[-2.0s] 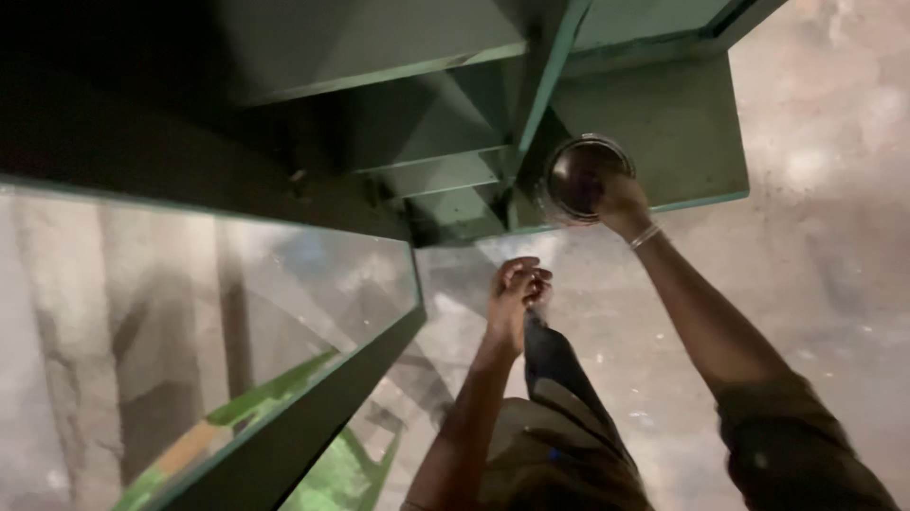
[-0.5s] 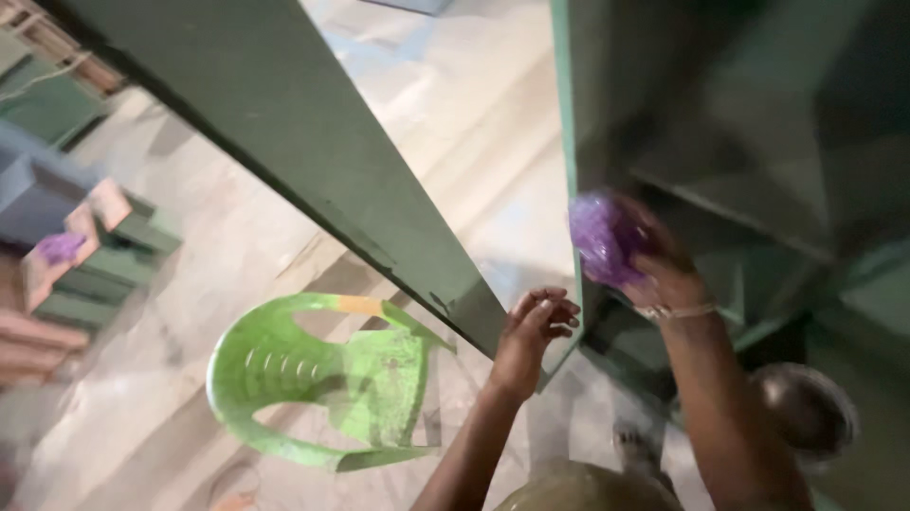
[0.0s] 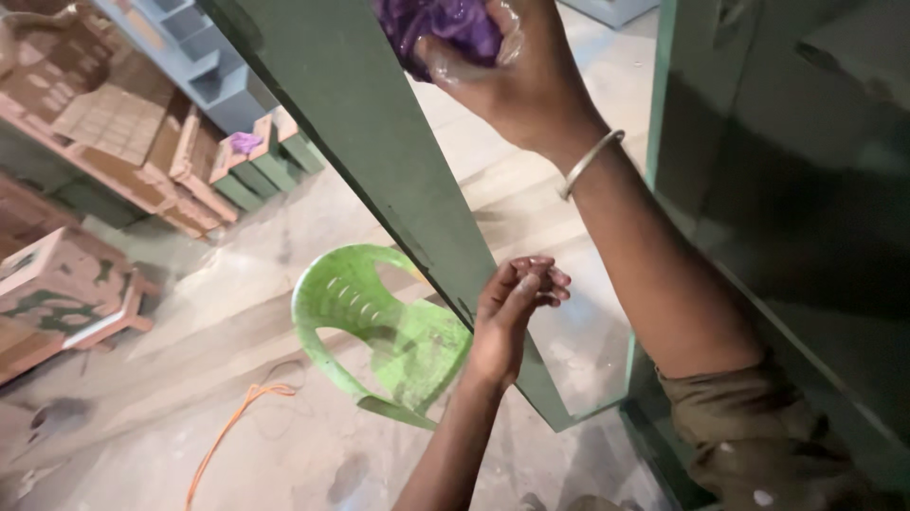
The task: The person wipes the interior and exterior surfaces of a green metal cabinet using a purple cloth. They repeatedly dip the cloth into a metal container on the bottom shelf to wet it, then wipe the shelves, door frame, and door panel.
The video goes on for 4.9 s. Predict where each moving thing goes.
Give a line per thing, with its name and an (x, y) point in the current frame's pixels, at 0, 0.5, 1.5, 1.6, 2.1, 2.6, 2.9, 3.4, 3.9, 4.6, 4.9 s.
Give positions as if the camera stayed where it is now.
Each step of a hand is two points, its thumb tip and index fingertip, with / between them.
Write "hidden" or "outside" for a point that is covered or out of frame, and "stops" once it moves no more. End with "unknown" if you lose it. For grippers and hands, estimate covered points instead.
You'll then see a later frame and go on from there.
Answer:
purple cloth: (441, 31) (443, 6) (448, 6) outside outside outside outside (456, 68) (519, 265) (509, 274) (414, 138)
left hand: (531, 275)/(545, 264) (527, 290)/(542, 280) (551, 291)/(562, 279) (553, 293)/(565, 284) (568, 306)/(581, 295) (559, 309)/(573, 299) (544, 319)/(559, 307) (540, 329)/(555, 319) (535, 373)/(548, 366) (522, 379)/(534, 371) (530, 380)/(541, 372)
right hand: (432, 48)/outside (414, 36)/outside (458, 29)/outside outside outside outside (473, 9)/outside (447, 107)/(449, 38) (520, 285)/(509, 247) (494, 299)/(472, 264) (448, 217)/(452, 163)

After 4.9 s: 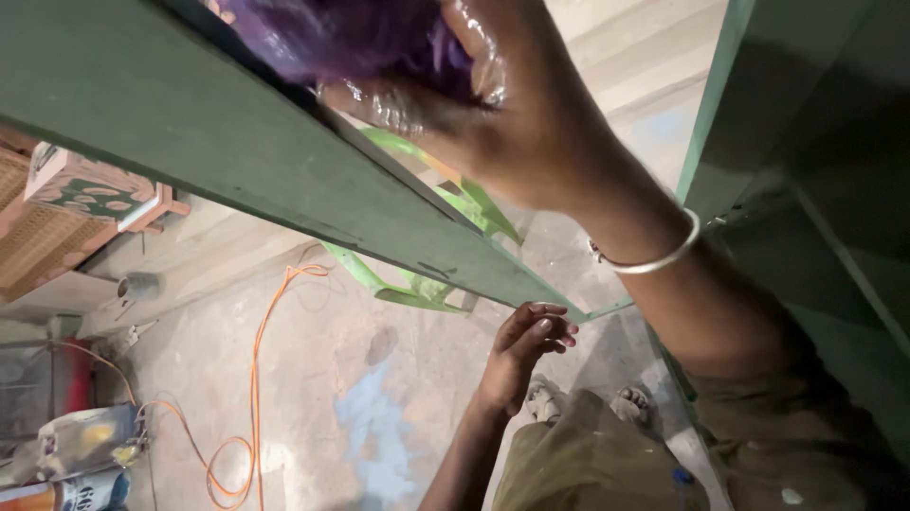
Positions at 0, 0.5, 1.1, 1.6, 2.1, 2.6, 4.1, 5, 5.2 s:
purple cloth: (355, 40) (524, 250) (577, 294) (872, 508) (837, 502) outside (575, 293) (563, 311) (529, 317)
left hand: (543, 325)/(557, 314) (539, 336)/(550, 328) (555, 351)/(566, 345) (709, 406)/(719, 408) (696, 424)/(703, 425) (681, 399)/(691, 400) (565, 378)/(575, 376) (576, 402)/(586, 400) (575, 404)/(586, 403)
right hand: (424, 156)/(414, 81) (533, 262)/(514, 222) (586, 315)/(585, 274) (870, 500)/(884, 488) (848, 497)/(856, 483) outside (565, 299)/(561, 273) (575, 334)/(570, 302) (547, 341)/(548, 308)

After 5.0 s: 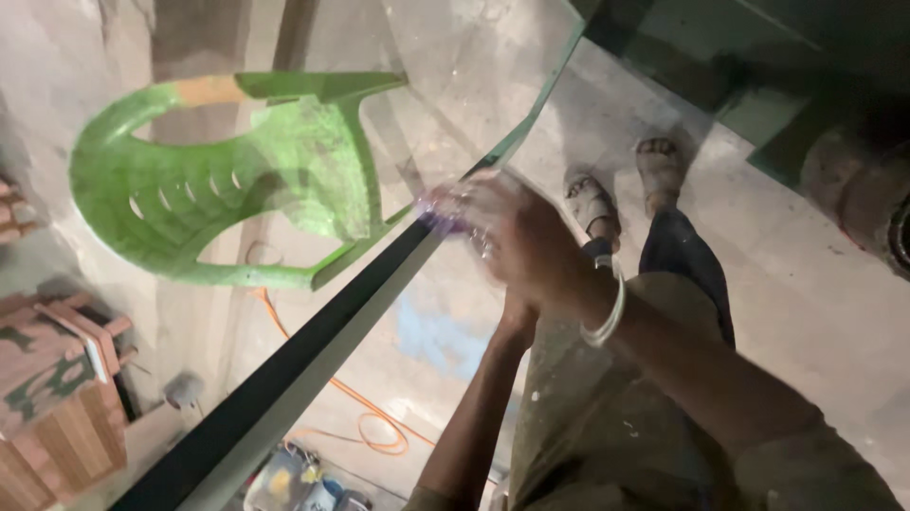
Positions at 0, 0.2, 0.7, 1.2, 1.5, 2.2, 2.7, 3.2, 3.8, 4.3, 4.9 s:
purple cloth: (444, 216) (393, 276) (462, 195) outside outside outside (662, 195) (579, 143) (581, 140) (525, 184) (556, 152)
left hand: (548, 269)/(558, 256) (550, 270)/(560, 257) (548, 267)/(558, 249) (600, 233)/(607, 222) (670, 234)/(678, 229) (665, 228)/(673, 219) (602, 224)/(612, 217) (583, 232)/(592, 225) (589, 234)/(598, 228) (590, 228)/(599, 220) (587, 215)/(595, 213)
right hand: (480, 230)/(441, 200) (444, 279)/(403, 251) (488, 219)/(462, 177) (902, 285)/outside outside outside (679, 214)/(667, 172) (568, 156)/(552, 145) (581, 154)/(565, 128) (553, 208)/(538, 173) (575, 174)/(561, 145)

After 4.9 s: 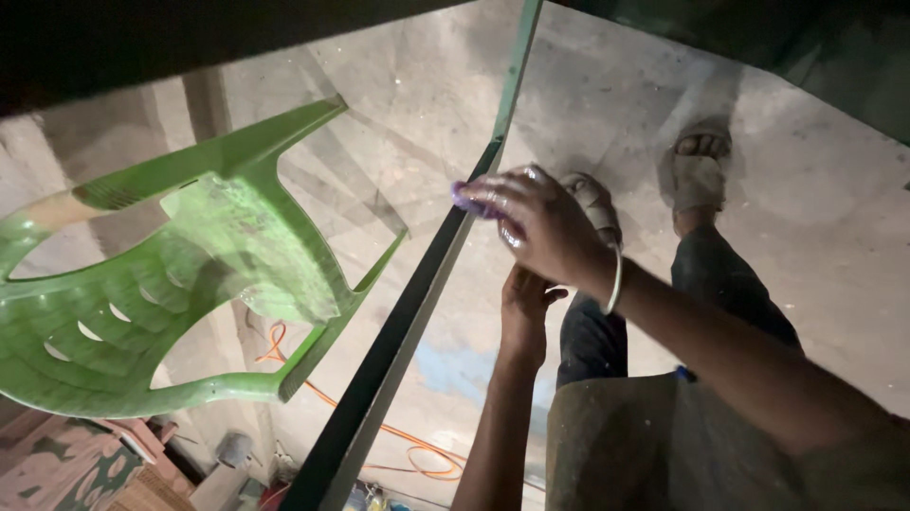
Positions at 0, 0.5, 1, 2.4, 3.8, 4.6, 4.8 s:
purple cloth: (472, 199) (513, 153) (502, 133) (545, 40) hidden outside outside
green cabinet door: (391, 348) (391, 348) (391, 348) (421, 331) (253, 337) stops
left hand: (538, 260)/(552, 251) (545, 259)/(557, 247) (551, 249)/(560, 236) (561, 258)/(570, 244) (807, 275)/(831, 257) (695, 314)/(716, 283) (647, 349)/(688, 294)
right hand: (505, 218)/(473, 191) (507, 145)/(517, 125) (499, 143)/(510, 127) (577, 60)/(557, 32) outside outside outside

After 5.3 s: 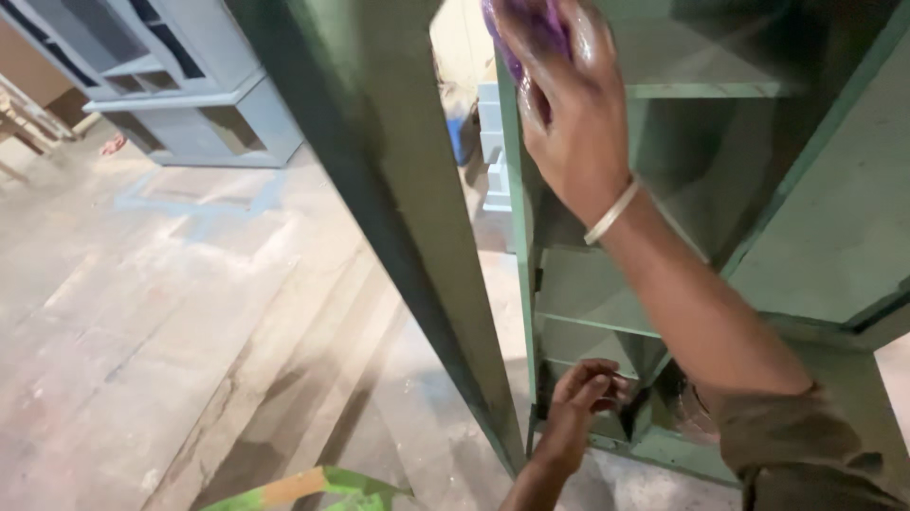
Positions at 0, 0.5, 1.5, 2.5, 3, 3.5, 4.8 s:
purple cloth: (523, 31) (487, 13) (543, 70) (593, 186) (574, 261) (566, 323) (827, 460)
green cabinet door: (398, 185) (454, 176) (492, 205) (543, 225) (520, 230) (414, 255) (454, 456)
left hand: (601, 374)/(612, 368) (607, 386)/(617, 382) (608, 416)/(616, 416) (598, 455)/(610, 453) (600, 461)/(611, 456) (625, 460)/(634, 456) (673, 478)/(680, 471)
right hand: (537, 83)/(514, 27) (502, 17)/outside (532, 92)/(539, 66) (558, 200)/(573, 186) (565, 265)/(572, 249) (556, 315)/(571, 310) (835, 457)/(811, 440)

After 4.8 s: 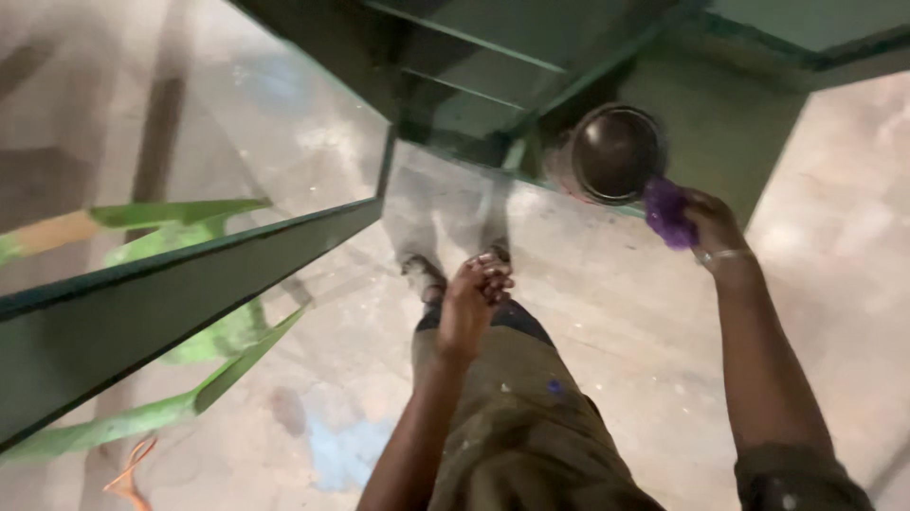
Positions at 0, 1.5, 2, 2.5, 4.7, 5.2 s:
purple cloth: (668, 213) outside (320, 69) hidden hidden (380, 23)
green cabinet door: (178, 305) (23, 318) (168, 141) hidden hidden (226, 163)
left hand: (478, 270)/(492, 258) (369, 248)/(383, 238) (392, 173)/(401, 163) (417, 168)/(424, 160) (426, 173)/(433, 168) (424, 200)/(430, 193)
right hand: (677, 210)/(663, 192) outside (323, 72)/(302, 51) unknown

